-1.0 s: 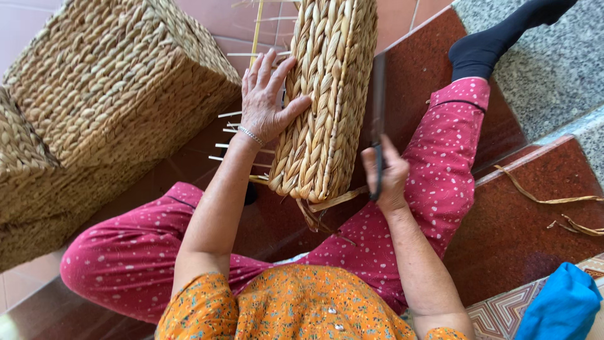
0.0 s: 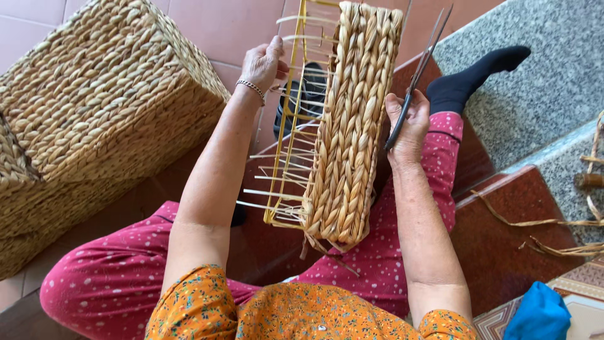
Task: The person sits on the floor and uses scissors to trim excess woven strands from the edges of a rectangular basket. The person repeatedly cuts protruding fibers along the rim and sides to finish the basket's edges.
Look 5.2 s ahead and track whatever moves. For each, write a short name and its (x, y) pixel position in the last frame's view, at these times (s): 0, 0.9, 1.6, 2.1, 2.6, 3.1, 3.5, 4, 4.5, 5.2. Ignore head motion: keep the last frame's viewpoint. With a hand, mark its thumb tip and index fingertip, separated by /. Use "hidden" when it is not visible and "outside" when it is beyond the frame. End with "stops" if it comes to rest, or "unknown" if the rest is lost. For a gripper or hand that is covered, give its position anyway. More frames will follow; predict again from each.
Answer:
unfinished rectangular woven basket: (347, 127) (309, 113) (304, 128) (331, 132) (321, 129) (322, 128) (329, 134) (325, 126) stops
large black-handled scissors: (415, 83) (379, 120) (395, 132) (396, 152) (406, 135) (400, 122) (392, 116) (402, 114) (455, 119) (444, 143)
left hand: (279, 36)/(286, 51) (238, 34)/(237, 48) (245, 57)/(243, 57) (293, 68)/(288, 69) (278, 74)/(276, 65) (352, 78)/(351, 75) (346, 77)/(351, 67) (347, 54)/(344, 59) (221, 96)/(222, 98) (359, 138)/(358, 132)
right hand: (392, 96)/(409, 88) (374, 117)/(373, 122) (379, 146)/(391, 135) (382, 165)/(393, 157) (386, 157)/(410, 143) (393, 146)/(413, 117) (395, 140)/(404, 107) (393, 136)/(412, 109) (442, 134)/(451, 127) (431, 173)/(456, 150)

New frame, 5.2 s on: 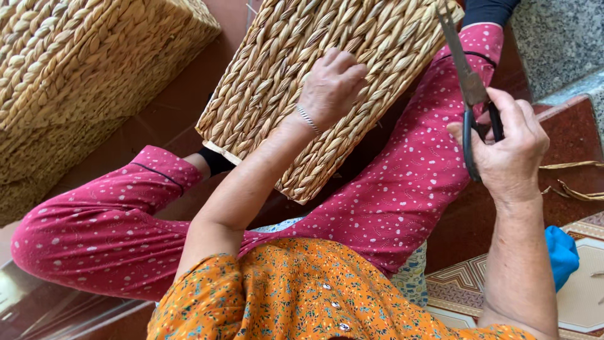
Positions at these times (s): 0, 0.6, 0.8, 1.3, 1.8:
unfinished rectangular woven basket: (326, 66) (339, 66) (338, 66) (335, 65) (328, 78)
large black-handled scissors: (473, 90) (476, 116) (473, 116) (463, 118) (458, 118)
left hand: (364, 80)/(364, 73) (378, 68)/(371, 66) (369, 73)/(369, 69) (368, 67)/(367, 63) (395, 92)/(395, 76)
right hand: (450, 127)/(487, 99) (458, 148)/(495, 122) (456, 148)/(490, 119) (450, 151)/(481, 123) (446, 152)/(478, 122)

